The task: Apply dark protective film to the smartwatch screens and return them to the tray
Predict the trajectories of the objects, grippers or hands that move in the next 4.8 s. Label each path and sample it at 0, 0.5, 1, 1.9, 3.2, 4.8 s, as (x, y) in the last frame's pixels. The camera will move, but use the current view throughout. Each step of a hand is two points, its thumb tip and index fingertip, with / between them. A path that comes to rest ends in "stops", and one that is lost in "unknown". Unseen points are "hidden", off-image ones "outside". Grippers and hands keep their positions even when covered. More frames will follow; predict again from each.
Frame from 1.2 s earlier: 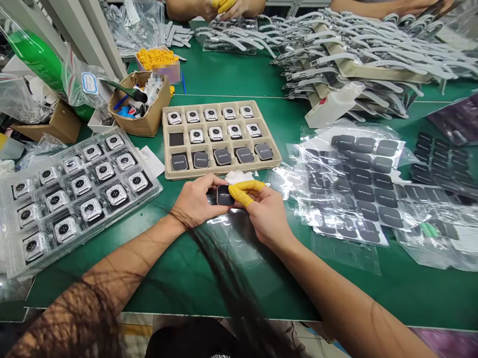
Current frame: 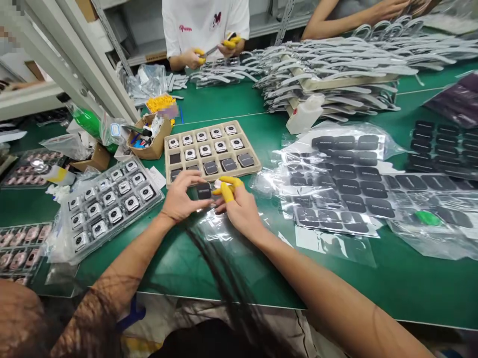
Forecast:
smartwatch body: (204, 191) (173, 145) (174, 149) (176, 157) stops
smartwatch body: (190, 153) (190, 153) (197, 166) (214, 196) (212, 189) (214, 192)
clear sheet of dark films: (444, 147) (444, 147) (444, 147) (444, 147) (455, 148) outside
dark protective film: (204, 191) hidden hidden (176, 156) stops
left hand: (208, 199)/(202, 184) (183, 151)/(180, 151) (187, 152)/(188, 149) (228, 208)/(215, 191) (227, 204)/(211, 182) (233, 209)/(216, 188)
right hand: (217, 189)/(216, 192) (233, 192)/(231, 193) (283, 160)/(271, 155) (216, 197)/(214, 205) (386, 167)/(388, 160) outside

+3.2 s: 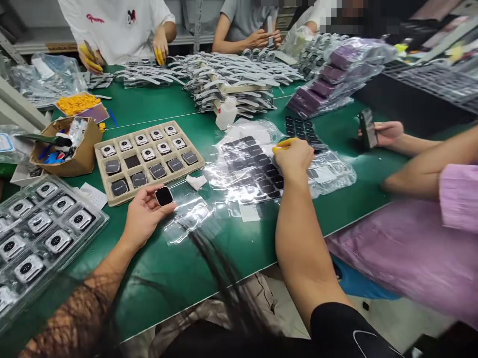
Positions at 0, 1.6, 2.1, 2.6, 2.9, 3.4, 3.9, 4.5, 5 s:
smartwatch body: (164, 196) (166, 199) (162, 201) (95, 180) (163, 201) (165, 201) (167, 203) (171, 205) (166, 201)
clear sheet of dark films: (302, 134) (323, 109) (266, 162) (208, 217) (172, 251) (168, 242) (162, 247) stops
dark protective film: hidden hidden hidden hidden hidden hidden (193, 260) (174, 204) (200, 185)
left hand: (182, 207)/(162, 189) (188, 210)/(168, 193) (189, 212)/(168, 193) (122, 171)/(89, 173) (179, 200)/(154, 189) (181, 211)/(168, 194) (184, 212)/(174, 193) (183, 217)/(178, 196) (179, 214)/(172, 195)
right hand: (278, 151)/(278, 146) (322, 120)/(318, 112) unknown

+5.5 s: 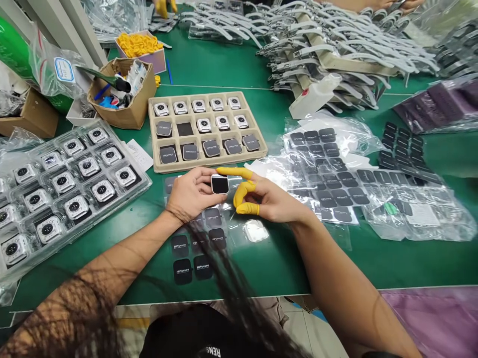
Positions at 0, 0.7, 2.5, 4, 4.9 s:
smartwatch body: (220, 184) (219, 180) (218, 180) (222, 187) (185, 129)
dark protective film: hidden hidden hidden (223, 186) (185, 129)
right hand: (230, 214)/(238, 210) (231, 225)/(238, 219) unknown

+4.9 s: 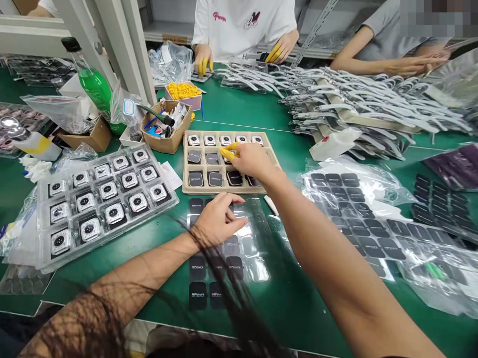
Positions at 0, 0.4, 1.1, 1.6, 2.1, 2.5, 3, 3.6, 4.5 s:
smartwatch body: (229, 156) (239, 155) (243, 205) (246, 211) (243, 211) (242, 211) (243, 213) (246, 219) (245, 213)
dark protective film: (218, 295) (218, 295) (218, 295) (218, 295) (218, 295) (218, 283) (235, 309) (249, 218) (244, 213)
left hand: (248, 225)/(243, 210) (249, 224)/(239, 200) (262, 230)/(241, 198) (263, 241)/(243, 209) (248, 231)/(242, 206) (243, 229)/(243, 205) (248, 231)/(245, 206) (248, 235)/(251, 210) (249, 236)/(248, 213)
right hand: (223, 155)/(224, 153) (231, 155)/(233, 153) (258, 209)/(264, 212) (225, 216)/(238, 216) (259, 241)/(253, 232) (225, 277)/(217, 264) (241, 284)/(240, 296) (242, 210)/(252, 213) (232, 214)/(237, 204)

